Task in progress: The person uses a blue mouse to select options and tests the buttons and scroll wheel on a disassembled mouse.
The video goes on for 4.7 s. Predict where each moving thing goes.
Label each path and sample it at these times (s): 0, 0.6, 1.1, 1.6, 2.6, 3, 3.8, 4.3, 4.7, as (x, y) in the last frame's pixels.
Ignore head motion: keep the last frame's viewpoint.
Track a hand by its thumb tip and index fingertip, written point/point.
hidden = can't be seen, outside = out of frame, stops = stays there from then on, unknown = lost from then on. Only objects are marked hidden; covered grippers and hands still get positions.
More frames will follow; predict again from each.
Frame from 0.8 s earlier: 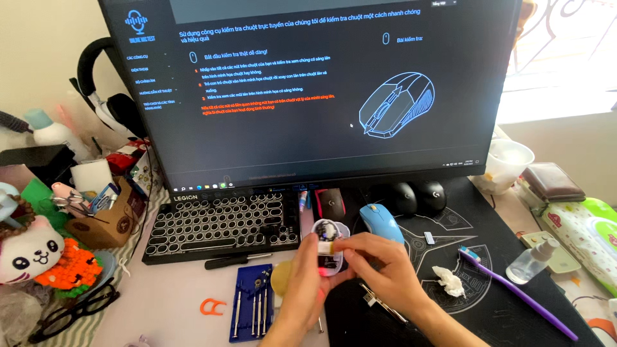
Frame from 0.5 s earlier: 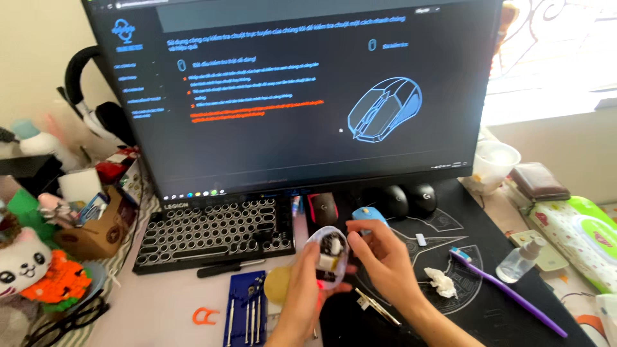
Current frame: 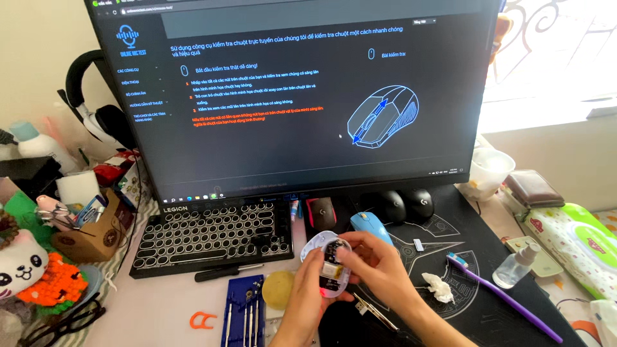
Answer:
left hand: (320, 253)/(331, 245) (319, 252)/(335, 245) (320, 250)/(327, 263) (322, 250)/(334, 257) (336, 253)/(333, 261) (334, 252)/(336, 252) stops
right hand: (339, 252)/(335, 243) (349, 241)/(338, 246) (340, 259)/(327, 251) (343, 257)/(330, 249) (336, 262)/(327, 261) (341, 258)/(328, 257) stops

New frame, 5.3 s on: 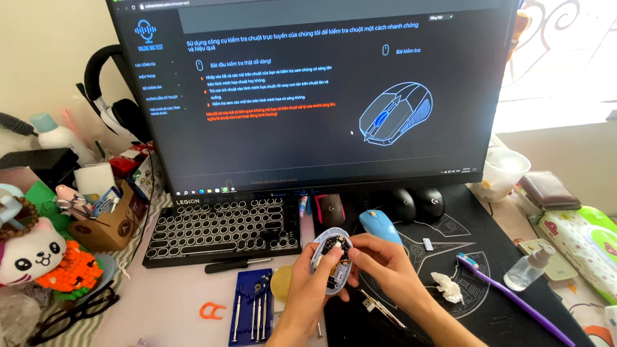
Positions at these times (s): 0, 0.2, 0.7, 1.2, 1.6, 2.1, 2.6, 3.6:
opened lavender computer mouse: (333, 261) (335, 262) (333, 263) (339, 267) (342, 268) (340, 264) (342, 266) (336, 278)
left hand: (340, 247)/(342, 244) (329, 247)/(337, 253) (327, 245)/(334, 251) (332, 250)/(337, 262) (338, 254)/(344, 264) (337, 249)/(342, 256) (334, 249)/(339, 250) (328, 261)/(336, 267)
right hand: (350, 252)/(339, 255) (350, 252)/(346, 259) (349, 253)/(340, 254) (353, 252)/(342, 258) (358, 254)/(348, 262) (357, 249)/(353, 258) (356, 247)/(359, 265) (351, 269)/(347, 288)

